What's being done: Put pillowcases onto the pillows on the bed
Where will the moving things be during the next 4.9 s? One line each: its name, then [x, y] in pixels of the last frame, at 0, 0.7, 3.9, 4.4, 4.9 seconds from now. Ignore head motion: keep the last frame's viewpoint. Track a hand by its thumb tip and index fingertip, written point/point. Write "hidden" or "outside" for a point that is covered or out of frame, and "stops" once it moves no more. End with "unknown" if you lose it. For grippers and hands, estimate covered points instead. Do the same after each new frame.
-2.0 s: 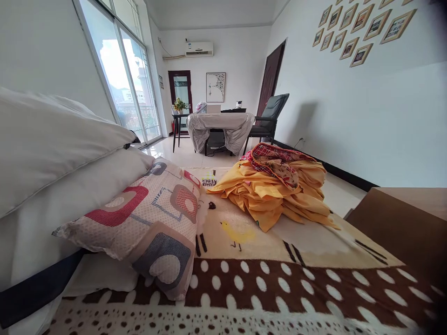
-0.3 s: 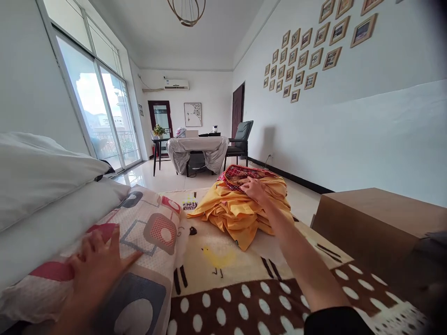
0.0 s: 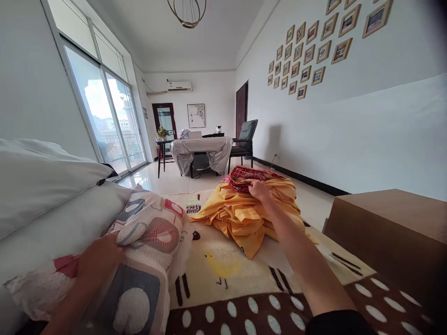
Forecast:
pillow with red and grey geometric pattern: [134, 237] [150, 198] hidden hidden [146, 206]
red plaid pillowcase with puppy print: [250, 178] [279, 153] [191, 206] [216, 291] [224, 317]
right hand: [247, 184]/[248, 185] [306, 121]/[301, 117] [362, 96]/[368, 102] [333, 137]/[355, 144] [279, 247]/[274, 246]

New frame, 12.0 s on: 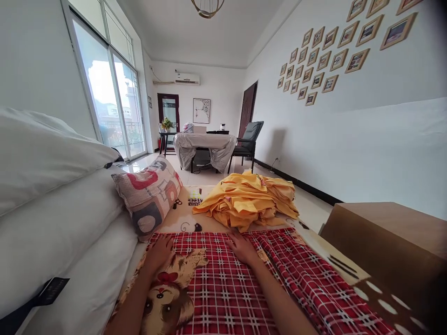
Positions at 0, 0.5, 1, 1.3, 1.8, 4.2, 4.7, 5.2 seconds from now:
red plaid pillowcase with puppy print: [225, 284] [225, 284] [225, 284] [225, 284] [225, 284] [225, 284] [225, 284] [234, 295]
left hand: [170, 249]/[174, 241] [168, 243]/[172, 237] [174, 242]/[172, 239] [177, 245]/[171, 237] [176, 246]/[172, 237] [253, 313]/[260, 305] outside outside
right hand: [227, 240]/[227, 233] [180, 246]/[176, 238] [188, 243]/[190, 235] [219, 241]/[219, 234] [208, 246]/[206, 236] outside unknown

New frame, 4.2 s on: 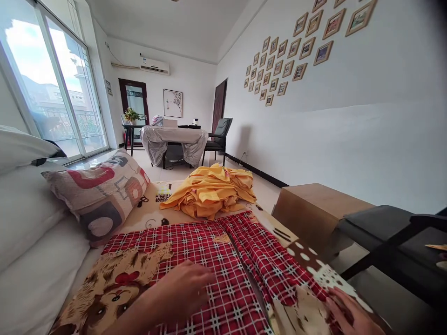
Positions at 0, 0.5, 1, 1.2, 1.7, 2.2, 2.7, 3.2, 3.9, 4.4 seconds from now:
left hand: [204, 287]/[212, 280] [259, 298]/[263, 291] [253, 294]/[246, 296] [258, 296]/[253, 298] [251, 267]/[248, 264] [246, 253]/[246, 246] [237, 225]/[238, 229] [234, 243]/[235, 245] [291, 325]/[285, 289] unknown

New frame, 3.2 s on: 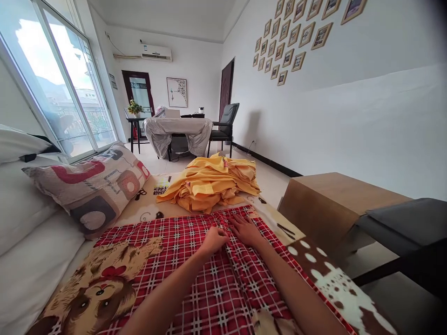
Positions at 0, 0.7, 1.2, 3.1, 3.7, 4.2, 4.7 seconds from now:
left hand: [227, 240]/[228, 241] outside/[280, 294] unknown
right hand: [230, 226]/[228, 218] [230, 227]/[228, 219] [232, 224]/[231, 217] [218, 234]/[216, 228] [229, 242]/[223, 231] [228, 243]/[221, 237] [222, 231]/[223, 232]

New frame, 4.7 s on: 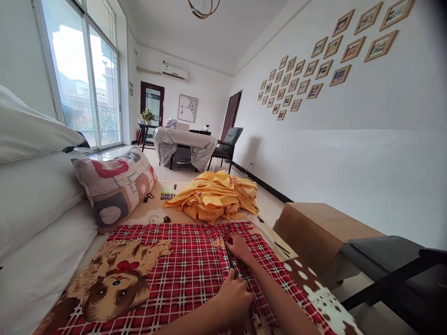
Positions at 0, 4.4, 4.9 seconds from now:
pillow with red and grey geometric pattern: [117, 185] [121, 158] [170, 181]
red plaid pillowcase with puppy print: [187, 274] [188, 259] [188, 259]
left hand: [252, 317]/[245, 303] [121, 148]/[117, 156] unknown
right hand: [226, 242]/[227, 243] [245, 241]/[244, 232] [255, 203]/[265, 183]

